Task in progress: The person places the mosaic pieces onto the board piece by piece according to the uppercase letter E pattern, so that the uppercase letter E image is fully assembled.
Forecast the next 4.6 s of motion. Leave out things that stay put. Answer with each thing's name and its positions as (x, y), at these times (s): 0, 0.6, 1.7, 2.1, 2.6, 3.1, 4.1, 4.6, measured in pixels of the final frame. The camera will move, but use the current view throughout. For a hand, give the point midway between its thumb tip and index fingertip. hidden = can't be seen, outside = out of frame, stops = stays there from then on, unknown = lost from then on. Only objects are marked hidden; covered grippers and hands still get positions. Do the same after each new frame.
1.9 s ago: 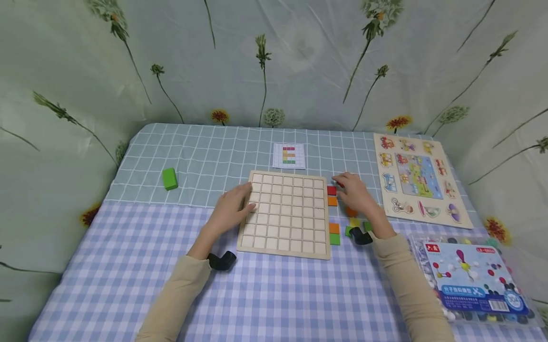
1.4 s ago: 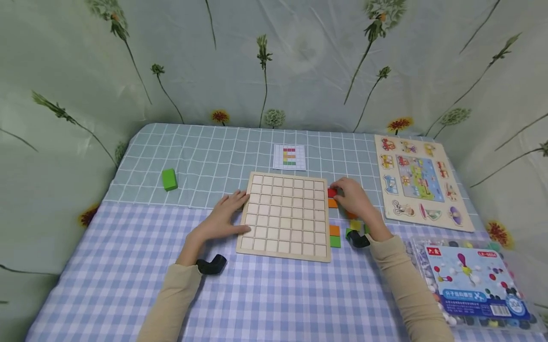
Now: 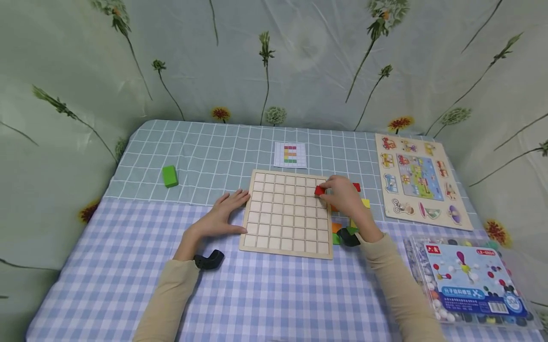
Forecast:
red square tile: (319, 191) (290, 189) (279, 188) stops
right hand: (318, 192) (289, 189) (276, 188) (288, 185) (322, 182) (342, 181) (343, 182) (331, 183)

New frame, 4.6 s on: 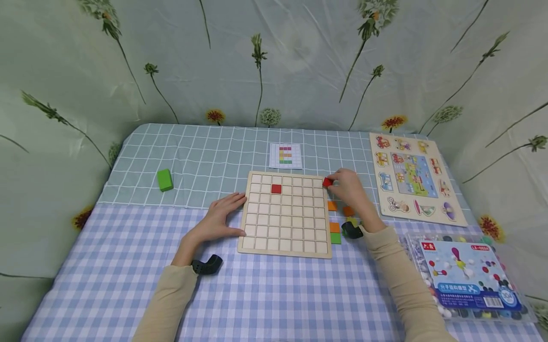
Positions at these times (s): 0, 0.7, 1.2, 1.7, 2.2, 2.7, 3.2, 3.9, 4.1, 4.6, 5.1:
red square tile: (327, 182) (298, 183) (291, 189) stops
red square tile: (350, 186) (350, 186) (350, 186) (350, 186) (350, 186) (350, 186) (350, 185) (349, 188) (348, 188) (332, 189) (308, 188)
right hand: (326, 183) (297, 183) (289, 188) (285, 190) (301, 185) (337, 181) (346, 183) (349, 189) (347, 189) (332, 190) (306, 189)

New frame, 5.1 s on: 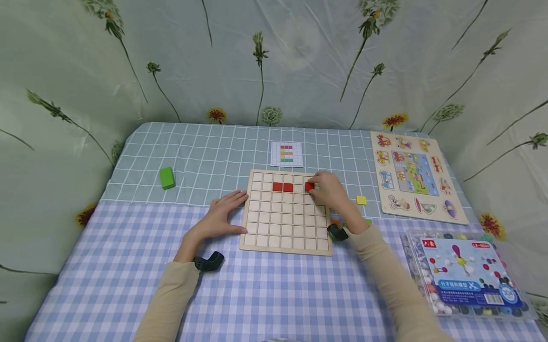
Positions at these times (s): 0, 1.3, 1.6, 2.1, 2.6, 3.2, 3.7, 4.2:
red square tile: (309, 186) (297, 187) stops
yellow square tile: (361, 199) (361, 199) (361, 199) hidden hidden (360, 197) (360, 199) (350, 195)
right hand: (307, 187) (297, 187) (310, 186) (330, 190) (334, 193) (352, 196) (359, 200) (350, 196)

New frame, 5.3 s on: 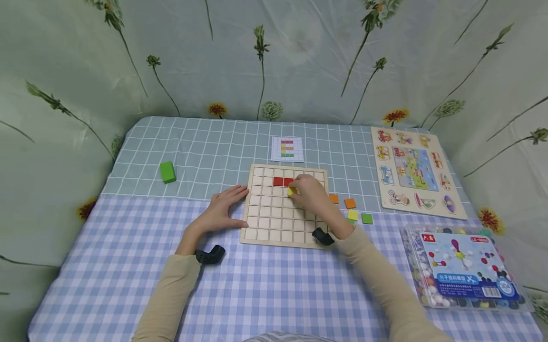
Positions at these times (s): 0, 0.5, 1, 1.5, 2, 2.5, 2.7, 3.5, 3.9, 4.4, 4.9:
yellow square tile: (290, 192) (282, 192) (277, 191) stops
orange square tile: (334, 199) (334, 199) (334, 199) (334, 199) (334, 199) (334, 199) (334, 197) (336, 197) (322, 199) (297, 201) (284, 201)
right hand: (288, 192) (280, 192) (274, 191) (279, 191) (309, 193) (328, 197) (330, 198) (334, 198) (319, 200) (293, 201) (281, 202)

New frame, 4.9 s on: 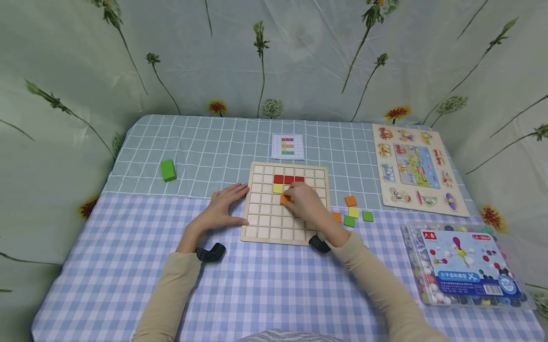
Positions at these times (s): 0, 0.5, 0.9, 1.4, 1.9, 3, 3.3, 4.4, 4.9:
orange square tile: (350, 200) (350, 200) (350, 200) (350, 200) hidden (350, 201) (350, 201) (318, 197) (299, 199)
right hand: (281, 200) (278, 200) (274, 199) (285, 201) (320, 198) (351, 201) (349, 202) (316, 200) (297, 201)

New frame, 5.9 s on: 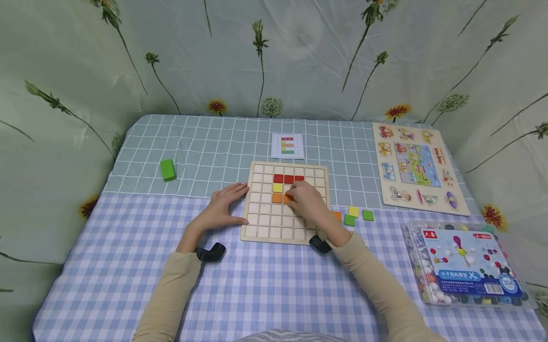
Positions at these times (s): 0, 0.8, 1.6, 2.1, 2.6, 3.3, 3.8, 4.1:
orange square tile: (337, 216) (337, 216) (337, 216) (336, 216) (338, 215) (327, 204) (309, 200) (304, 200)
right hand: (285, 200) (312, 203) (333, 210) (335, 216) (336, 215) (325, 205) (307, 201) (302, 201)

